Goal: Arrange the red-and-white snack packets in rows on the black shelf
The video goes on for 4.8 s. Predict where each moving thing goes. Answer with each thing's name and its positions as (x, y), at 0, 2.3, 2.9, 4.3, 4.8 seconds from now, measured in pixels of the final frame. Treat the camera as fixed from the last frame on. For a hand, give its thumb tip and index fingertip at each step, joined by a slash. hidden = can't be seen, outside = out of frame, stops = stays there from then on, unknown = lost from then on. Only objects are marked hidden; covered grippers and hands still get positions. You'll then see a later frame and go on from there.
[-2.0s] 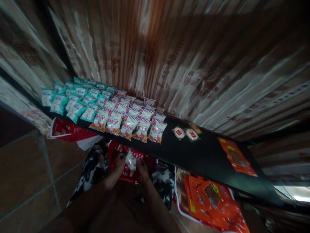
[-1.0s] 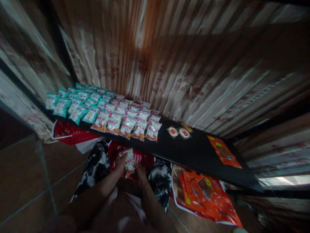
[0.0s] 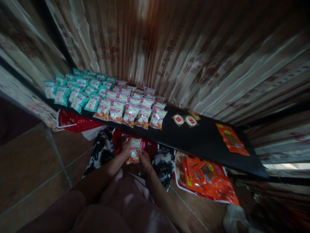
red-and-white snack packet: (134, 150) (129, 148) (129, 148) (126, 147) (129, 149)
right hand: (138, 148)/(134, 149) (131, 154)/(132, 147) (134, 154)/(132, 150) (128, 159)/(131, 149) (128, 158)/(132, 149)

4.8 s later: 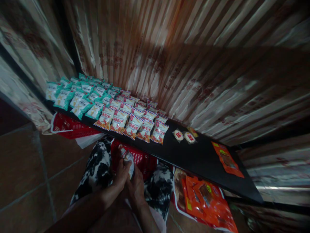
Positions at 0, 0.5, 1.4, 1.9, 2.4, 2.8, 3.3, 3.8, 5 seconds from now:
red-and-white snack packet: (129, 163) (134, 163) (138, 165) (146, 159) (158, 149) (163, 144) (162, 140) (162, 140) (163, 137)
right hand: (127, 174)/(132, 163) (134, 171)/(135, 165) (142, 170)/(140, 162) (148, 167)/(147, 160) (161, 156)/(160, 152) (165, 150)/(164, 146) (164, 147)/(162, 144) (164, 146)/(162, 144) (160, 142)/(171, 137)

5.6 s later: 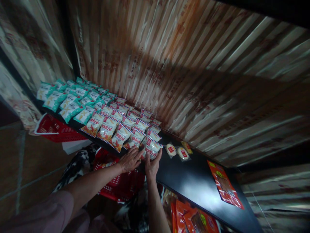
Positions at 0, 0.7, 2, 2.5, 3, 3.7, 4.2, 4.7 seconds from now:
right hand: (149, 153)/(161, 149) (147, 154)/(160, 150) (150, 156)/(155, 152) (143, 157)/(145, 148) unknown

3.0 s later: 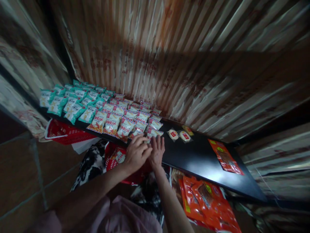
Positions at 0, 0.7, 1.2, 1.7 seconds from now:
left hand: (143, 154)/(144, 143) (130, 144)/(131, 134) (125, 143)/(128, 134) (125, 147)/(128, 137)

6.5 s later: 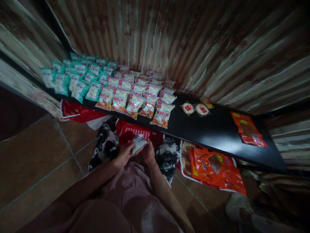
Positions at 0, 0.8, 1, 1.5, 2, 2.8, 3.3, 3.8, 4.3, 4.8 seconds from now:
left hand: (135, 143)/(135, 144) (137, 147)/(136, 141) (137, 147)/(135, 140) (137, 148)/(134, 136) (137, 141)/(136, 138) (138, 139)/(137, 139) (136, 138)/(134, 135) (137, 142)/(140, 139) (140, 142)/(139, 137) (142, 141)/(140, 139)
right hand: (149, 138)/(141, 140) (145, 142)/(143, 141) (145, 142)/(142, 140) (142, 141)/(139, 139) (141, 141)/(140, 139) (144, 140)/(140, 140) (145, 138)/(141, 138) (146, 138)/(144, 138) (144, 138)/(144, 137) (144, 141)/(142, 137)

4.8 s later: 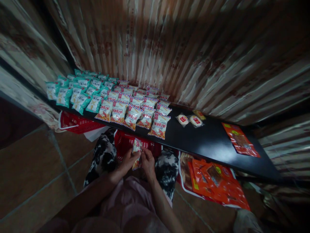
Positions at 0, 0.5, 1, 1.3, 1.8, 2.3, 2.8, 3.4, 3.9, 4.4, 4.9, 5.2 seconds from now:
red-and-white snack packet: (137, 154) (135, 154) (134, 151) (134, 150) (133, 150) (132, 150) (137, 156) (143, 156) (145, 154) (146, 151) (145, 145) (146, 138)
left hand: (141, 152)/(139, 151) (139, 152)/(136, 150) (135, 148)/(133, 148) (134, 147)/(132, 147) (133, 146)/(131, 146) (132, 147)/(131, 146) (136, 151)/(135, 148) (141, 152)/(141, 149) (143, 150)/(143, 148) (144, 148)/(143, 145) (141, 146)/(139, 141) (139, 144)/(137, 138)
right hand: (142, 152)/(141, 148) (142, 152)/(140, 149) (142, 153)/(138, 152) (138, 156)/(138, 150) (135, 160)/(136, 150) (135, 159)/(136, 148) (144, 150)/(142, 145) (151, 148)/(147, 149) unknown

